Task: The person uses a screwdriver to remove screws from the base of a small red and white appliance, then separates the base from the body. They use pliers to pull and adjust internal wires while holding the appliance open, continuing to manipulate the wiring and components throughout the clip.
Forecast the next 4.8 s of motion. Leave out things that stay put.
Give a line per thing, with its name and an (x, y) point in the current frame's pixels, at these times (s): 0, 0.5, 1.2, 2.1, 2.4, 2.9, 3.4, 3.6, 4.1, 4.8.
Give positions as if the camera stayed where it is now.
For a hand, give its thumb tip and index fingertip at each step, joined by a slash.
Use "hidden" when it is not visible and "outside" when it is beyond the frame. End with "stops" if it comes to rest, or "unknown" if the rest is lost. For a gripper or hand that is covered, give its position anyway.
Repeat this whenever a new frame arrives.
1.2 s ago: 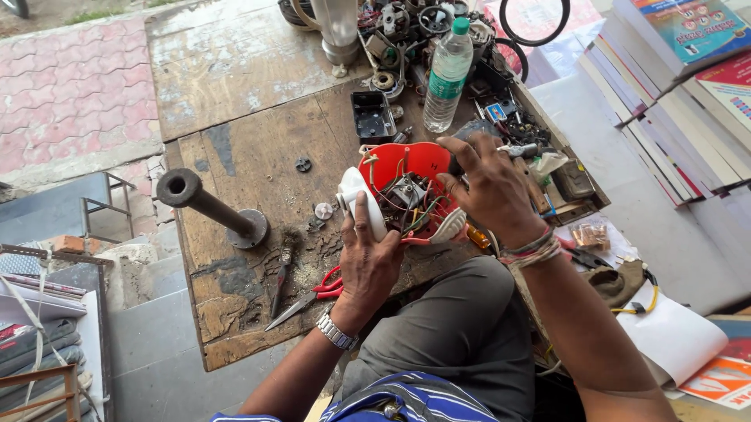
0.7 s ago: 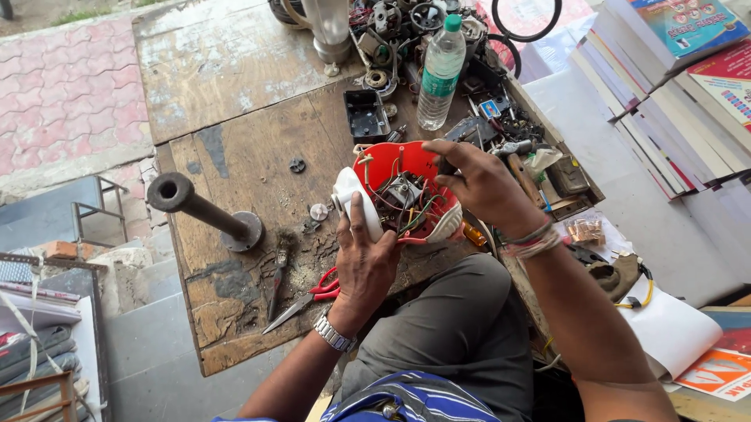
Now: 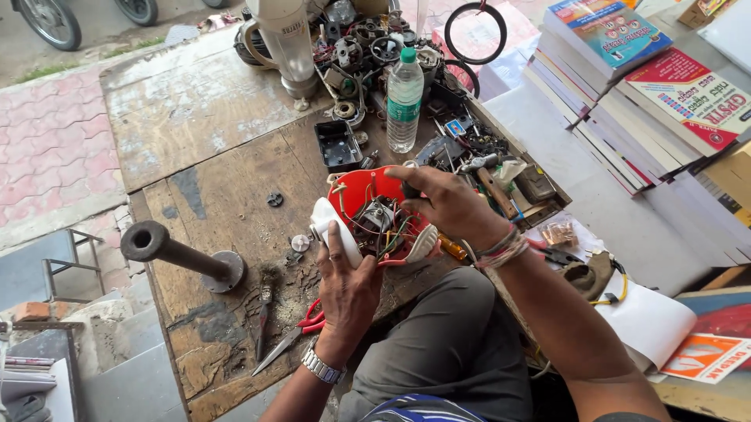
red and white appliance housing: (374, 219) (374, 218) (372, 220) (373, 220) (378, 221) (379, 221) (377, 224) (375, 227) (374, 238) (378, 239)
black-handled screwdriver: (410, 191) (415, 192) (414, 195) (410, 193) (429, 173) (420, 190) (416, 198) (418, 200) (419, 208) (423, 218)
left hand: (383, 263)/(371, 261) (384, 263)/(370, 263) (380, 265)/(367, 263) (380, 266)/(369, 262) (380, 270)/(371, 267) (386, 270)/(373, 272) (383, 280)/(372, 279) (382, 283)/(371, 279) (380, 295)/(370, 291) (384, 294)/(373, 291)
right hand: (396, 209)/(390, 168) (403, 205)/(401, 162) (404, 202)/(403, 164) (400, 208)/(391, 158) (415, 191)/(416, 142) (412, 203)/(408, 161) (410, 210)/(402, 171) (413, 210)/(404, 172) (414, 222)/(404, 182) (414, 233)/(406, 193)

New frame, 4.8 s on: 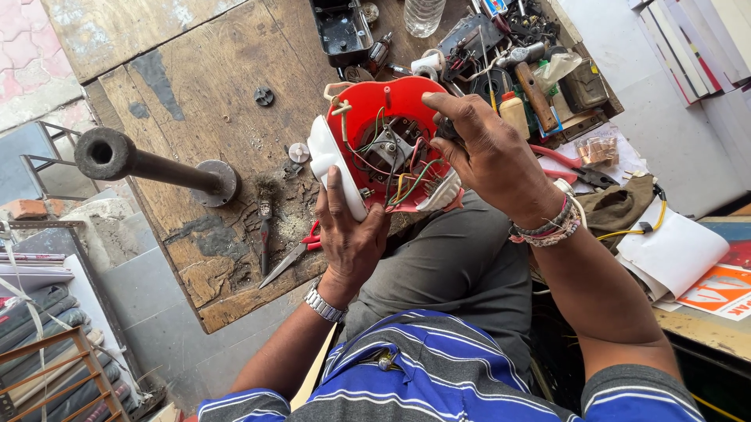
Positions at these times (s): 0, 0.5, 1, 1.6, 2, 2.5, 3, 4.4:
black-handled screwdriver: (446, 129) (448, 129) (446, 130) (451, 127) (450, 127) (442, 135) (468, 125) (479, 146)
left hand: (391, 208)/(379, 205) (391, 206)/(378, 203) (389, 202)/(379, 197) (391, 200)/(381, 197) (393, 201)/(383, 199) (391, 198)/(380, 199) (391, 197)/(382, 199) (398, 206)/(395, 207)
right hand: (432, 146)/(429, 97) (433, 145)/(432, 96) (432, 143)/(429, 101) (433, 142)/(438, 95) (433, 142)/(437, 94) (435, 146)/(421, 104) (450, 141)/(448, 94) (463, 154)/(476, 115)

